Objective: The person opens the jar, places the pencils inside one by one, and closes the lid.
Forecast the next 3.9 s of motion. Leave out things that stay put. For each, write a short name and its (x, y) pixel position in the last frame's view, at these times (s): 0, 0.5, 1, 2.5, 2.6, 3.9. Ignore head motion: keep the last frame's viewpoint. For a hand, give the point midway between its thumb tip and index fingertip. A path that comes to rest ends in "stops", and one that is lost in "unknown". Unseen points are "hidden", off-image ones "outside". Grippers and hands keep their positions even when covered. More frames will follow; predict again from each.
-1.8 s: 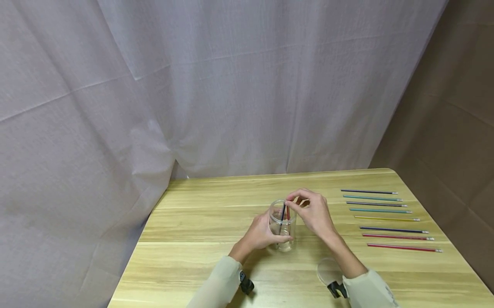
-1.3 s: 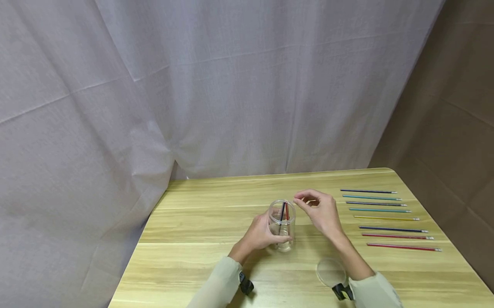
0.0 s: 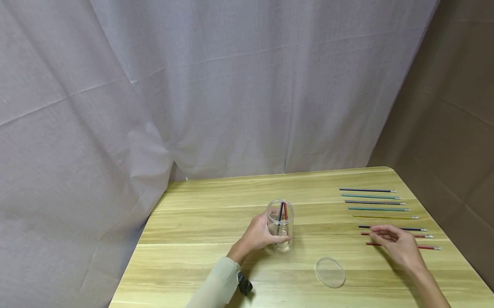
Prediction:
red pencil: (403, 246) (405, 248) (405, 248) (403, 251) (402, 251) (380, 242)
right hand: (376, 231) (378, 239) (377, 243) (372, 240) (371, 238) (365, 213)

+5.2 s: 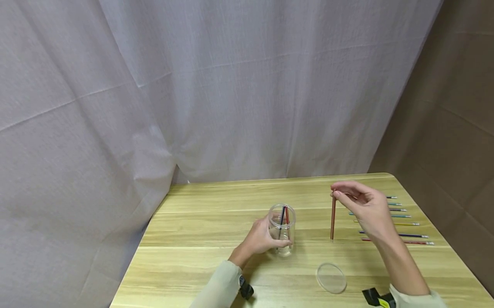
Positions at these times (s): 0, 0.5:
red pencil: (333, 215) (320, 203)
right hand: (341, 190) (332, 180)

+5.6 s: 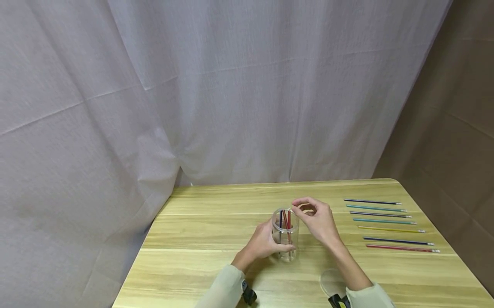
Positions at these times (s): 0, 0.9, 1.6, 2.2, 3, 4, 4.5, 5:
red pencil: (403, 248) (403, 248) (403, 248) (404, 248) (404, 248) (402, 252) (397, 251) (387, 249)
right hand: (300, 205) (360, 218) (376, 239) (378, 243) (375, 245) (370, 240) (367, 236) (364, 230)

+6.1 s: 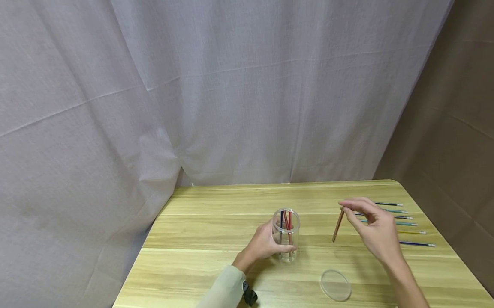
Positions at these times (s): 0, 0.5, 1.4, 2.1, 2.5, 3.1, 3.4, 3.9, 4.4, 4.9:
red pencil: (338, 225) (328, 211) (302, 208) (293, 226) (290, 230) stops
right hand: (349, 206) (347, 189) (318, 185) (301, 203) (301, 206) (301, 212) (300, 213) (313, 205) (345, 207) (366, 218)

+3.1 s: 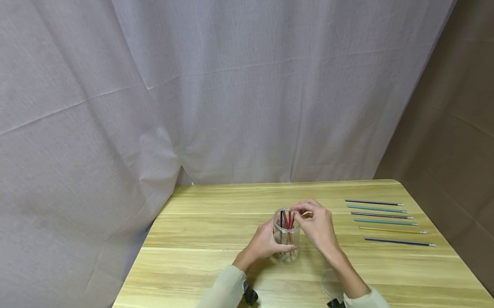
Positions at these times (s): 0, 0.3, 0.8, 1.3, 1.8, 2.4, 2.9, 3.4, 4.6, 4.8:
dark blue pencil: (400, 242) (400, 242) (400, 242) (400, 242) (400, 242) (400, 242) (400, 242) (400, 243) (385, 242) (380, 239)
right hand: (302, 211) (301, 212) (314, 205) (345, 206) (367, 218) (370, 231) (373, 234) (372, 237) (360, 228) (356, 225)

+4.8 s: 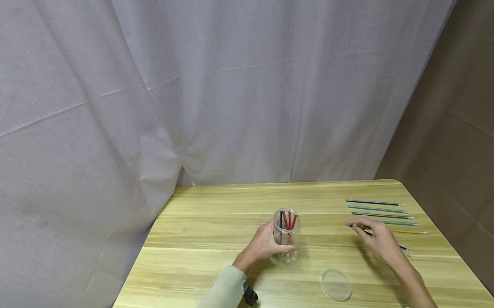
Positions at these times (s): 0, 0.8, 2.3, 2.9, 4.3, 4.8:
dark blue pencil: (380, 239) (351, 235) (303, 201) (295, 218) (290, 232) (290, 233)
right hand: (356, 225) (343, 212) (325, 178) (309, 193) (305, 214) (304, 210)

